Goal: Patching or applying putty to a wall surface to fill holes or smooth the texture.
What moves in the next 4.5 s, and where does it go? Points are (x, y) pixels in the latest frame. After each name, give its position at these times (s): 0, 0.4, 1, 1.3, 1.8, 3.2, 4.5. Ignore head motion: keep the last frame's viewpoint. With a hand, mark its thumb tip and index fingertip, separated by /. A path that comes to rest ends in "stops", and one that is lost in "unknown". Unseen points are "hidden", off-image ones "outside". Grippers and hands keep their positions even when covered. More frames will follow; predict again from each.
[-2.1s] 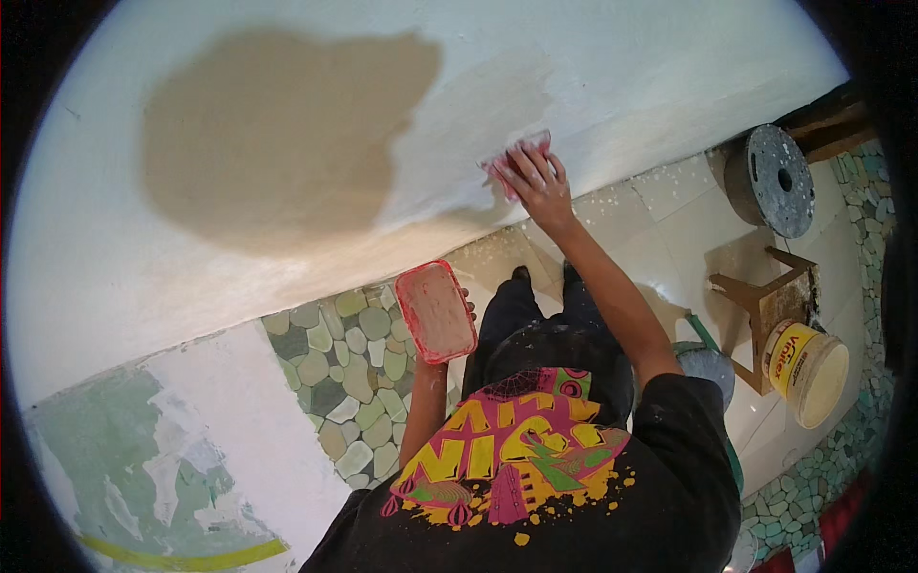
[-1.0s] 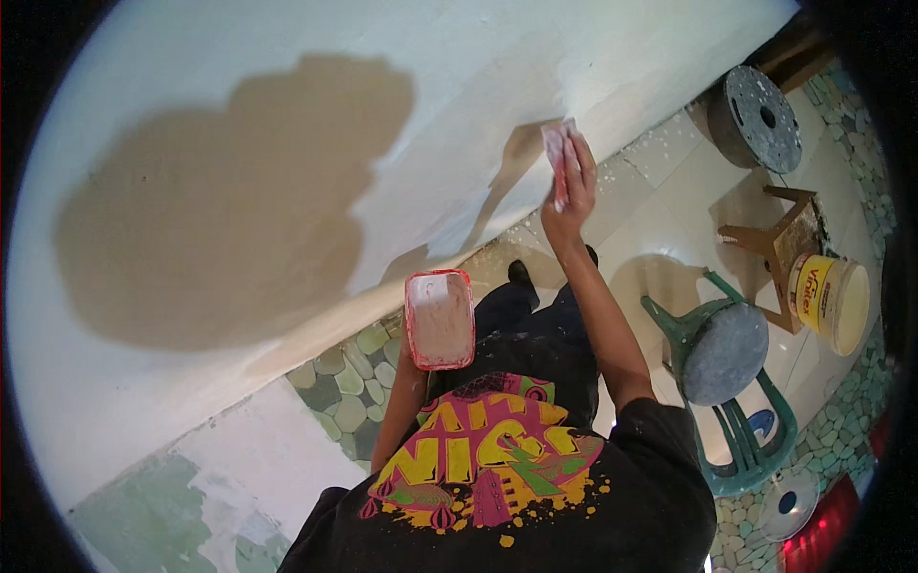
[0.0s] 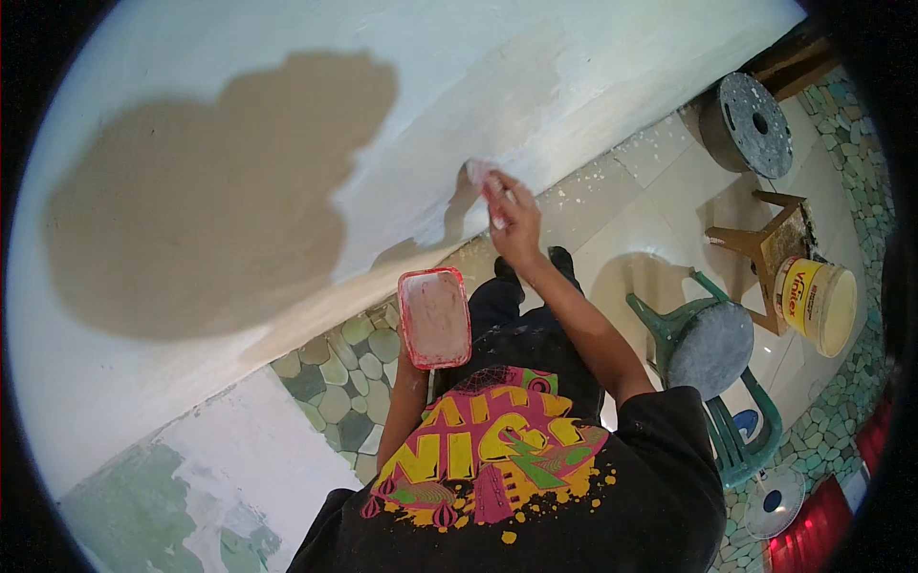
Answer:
red plastic putty scraper: (486, 188) (509, 149) (455, 206) (507, 174) (552, 158) (514, 194) (470, 216)
red rectangular putty tub: (435, 318) (436, 320) (429, 316) (414, 324) (398, 327) (388, 333) (383, 337)
left hand: (405, 298)/(438, 285) (409, 300)/(444, 287) (405, 295)/(440, 285) (395, 300)/(427, 294) (378, 304)/(406, 300) (371, 309)/(396, 302) (384, 316)/(393, 306)
right hand: (501, 201)/(490, 174) (510, 174)/(506, 144) (471, 216)/(462, 191) (508, 198)/(496, 176) (544, 177)/(549, 155) (518, 204)/(514, 185) (474, 236)/(458, 220)

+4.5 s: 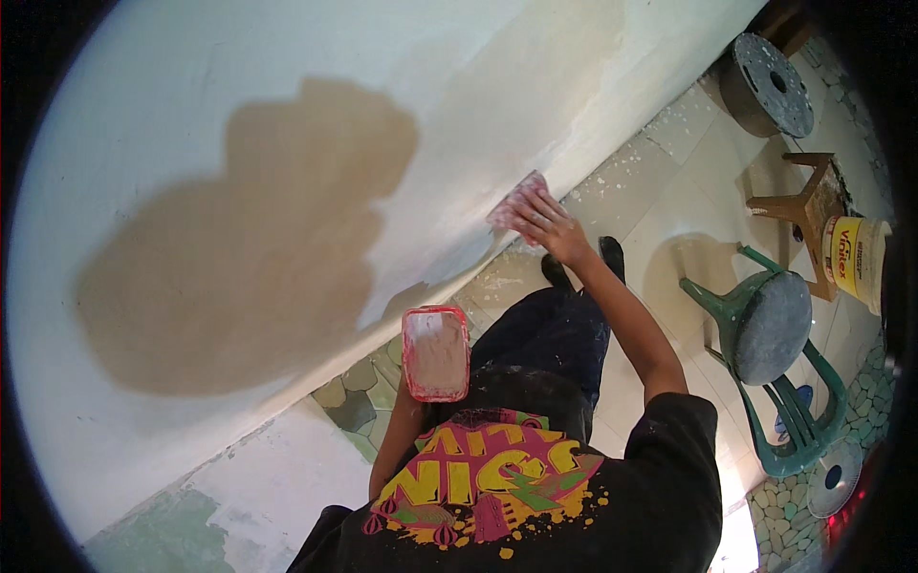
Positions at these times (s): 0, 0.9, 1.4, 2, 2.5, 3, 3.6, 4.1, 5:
red plastic putty scraper: (522, 206) (481, 245) (542, 200) (527, 205) (600, 232) (659, 177) (702, 143) (611, 91) (636, 78)
red rectangular putty tub: (435, 354) (436, 342) (440, 350) (436, 341) (503, 290) (596, 190) (612, 174) (575, 217) (540, 273)
left hand: (433, 331)/(443, 318) (415, 317)/(446, 309) (425, 324)/(452, 321) (422, 320)/(452, 313) (463, 277)/(495, 250) (536, 184)/(568, 161) (566, 168)/(589, 141) (551, 213)/(586, 195) (516, 265)/(569, 241)
right hand: (529, 229)/(510, 212) (486, 271)/(471, 251) (547, 214)/(533, 196) (513, 229)/(499, 200) (597, 251)/(603, 237) (668, 207)/(672, 177) (713, 150)/(703, 128) (630, 113)/(619, 94) (629, 110)/(631, 70)

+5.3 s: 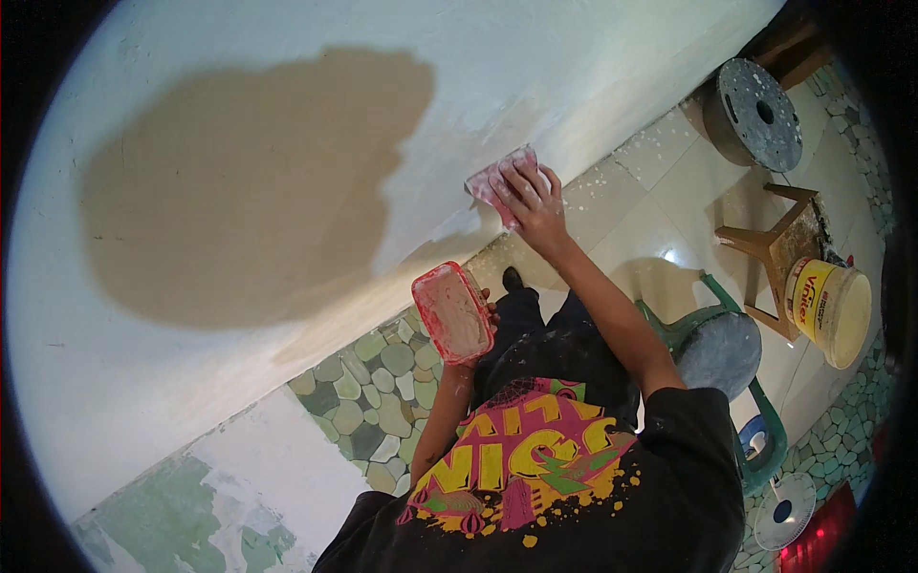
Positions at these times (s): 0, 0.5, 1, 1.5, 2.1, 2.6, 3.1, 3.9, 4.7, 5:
red plastic putty scraper: (505, 183) (510, 160) (476, 161) (483, 141) (435, 180) (495, 156) (429, 186) (427, 155) (465, 142) (398, 236)
red rectangular putty tub: (453, 312) (442, 312) (452, 308) (462, 303) (471, 293) (485, 290) (476, 288) (474, 282) (448, 283) (439, 285)
left hand: (433, 302)/(480, 284) (420, 300)/(461, 280) (434, 297)/(482, 281) (445, 290)/(487, 275) (453, 279)/(489, 261) (461, 277)/(496, 259) (454, 277)/(490, 259) (449, 272)/(480, 253) (424, 265)/(464, 256) (420, 267)/(456, 261)
right hand: (501, 202)/(493, 177) (514, 182)/(494, 162) (488, 182)/(473, 144) (492, 167)/(464, 146) (456, 208)/(428, 154) (498, 182)/(474, 154) (480, 197)/(424, 162) (446, 187)/(416, 177) (464, 189)/(446, 147) (434, 251)/(399, 219)

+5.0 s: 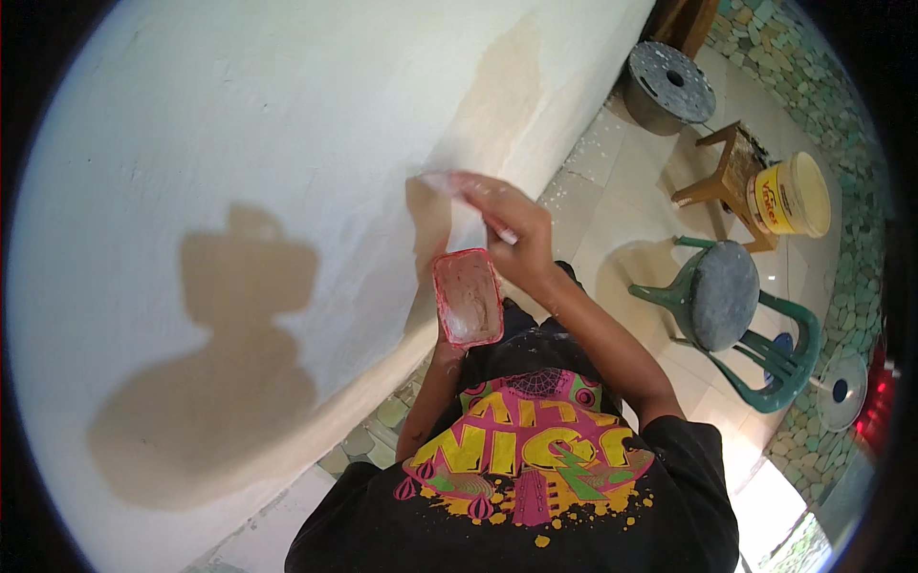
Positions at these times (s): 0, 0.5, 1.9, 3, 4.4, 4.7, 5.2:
red plastic putty scraper: (462, 195) (467, 213) (502, 156) (482, 234) (497, 221) (518, 142) (536, 137)
red rectangular putty tub: (468, 297) (457, 325) (444, 340) (439, 342) (442, 350) (453, 352) (496, 332)
left hand: (446, 282)/(477, 269) (441, 309)/(472, 299) (430, 319)/(461, 311) (433, 322)/(466, 317) (430, 333)/(465, 326) (438, 336)/(476, 330) (481, 318)/(519, 312)
right hand: (493, 209)/(469, 168) (491, 224)/(480, 189) (504, 184)/(501, 157) (482, 255)/(476, 229) (496, 235)/(493, 211) (513, 164)/(514, 143) (530, 166)/(525, 145)

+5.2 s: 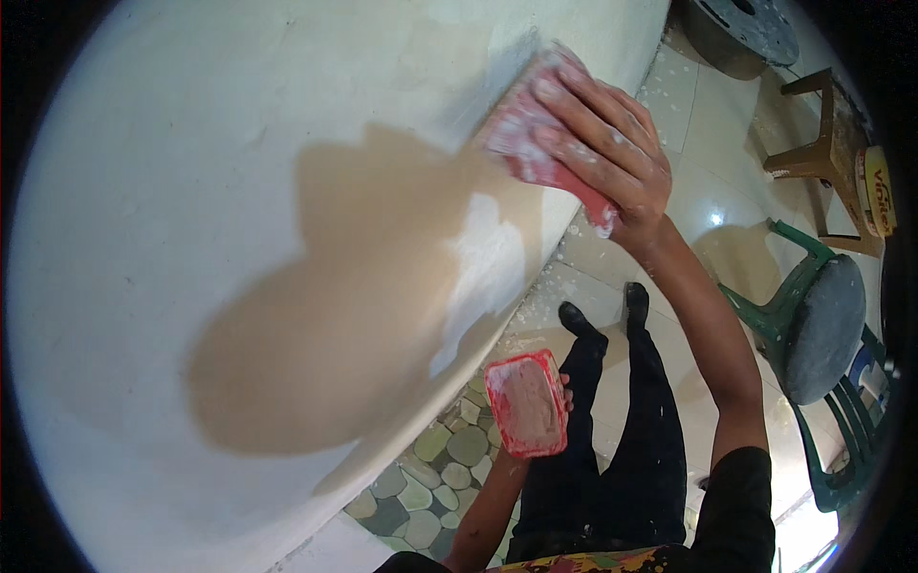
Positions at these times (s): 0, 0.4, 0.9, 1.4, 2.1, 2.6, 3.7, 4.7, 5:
red plastic putty scraper: (545, 129) (641, 244) (644, 260) (687, 250) (545, 139) (524, 132) (539, 45) (541, 157) (490, 249)
red rectangular putty tub: (526, 404) (563, 313) (637, 258) (609, 257) (573, 291) (581, 304) (586, 318) (573, 341) (565, 352)
left hand: (508, 384)/(560, 375) (512, 304)/(551, 271) (576, 245)/(615, 226) (554, 248)/(594, 205) (543, 293)/(568, 262) (556, 298)/(578, 270) (559, 313)/(587, 284) (546, 341)/(574, 313) (536, 350)/(563, 321)
right hand: (543, 191)/(520, 153) (630, 266)/(623, 226) (646, 281)/(648, 272) (699, 257)/(690, 241) (563, 157)/(540, 139) (549, 156)/(526, 141) (535, 109)/(524, 53) (556, 198)/(534, 174) (502, 271)/(476, 240)

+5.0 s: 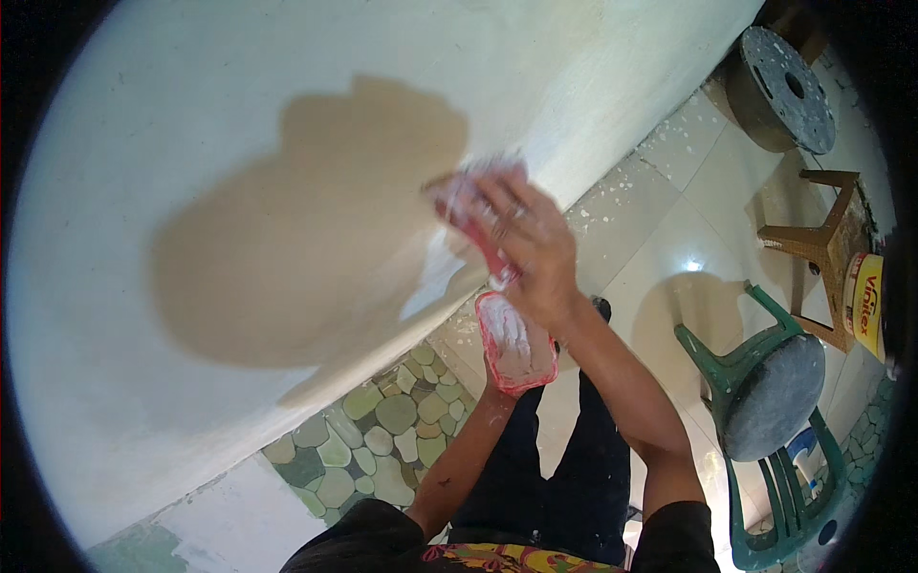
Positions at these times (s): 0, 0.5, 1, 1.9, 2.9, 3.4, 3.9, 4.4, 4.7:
red plastic putty scraper: (476, 208) (577, 44) (459, 73) (536, 214) (526, 207) (460, 220) (436, 239) (504, 203) (385, 329)
red rectangular putty tub: (516, 341) (496, 353) (493, 355) (486, 359) (485, 360) (489, 366) (499, 391) (491, 403) (494, 409)
left hand: (488, 332)/(522, 311) (468, 341)/(505, 322) (475, 343)/(504, 326) (460, 340)/(495, 328) (460, 340)/(492, 328) (466, 345)/(496, 336) (479, 361)/(521, 362) (474, 369)/(511, 373) (473, 370)/(512, 374)
right hand: (481, 235)/(466, 193) (571, 93)/(536, 25) (491, 146)/(443, 83) (539, 233)/(520, 208) (523, 232)/(505, 210) (470, 245)/(446, 216) (452, 276)/(428, 262) (493, 240)/(489, 208) (398, 341)/(376, 318)

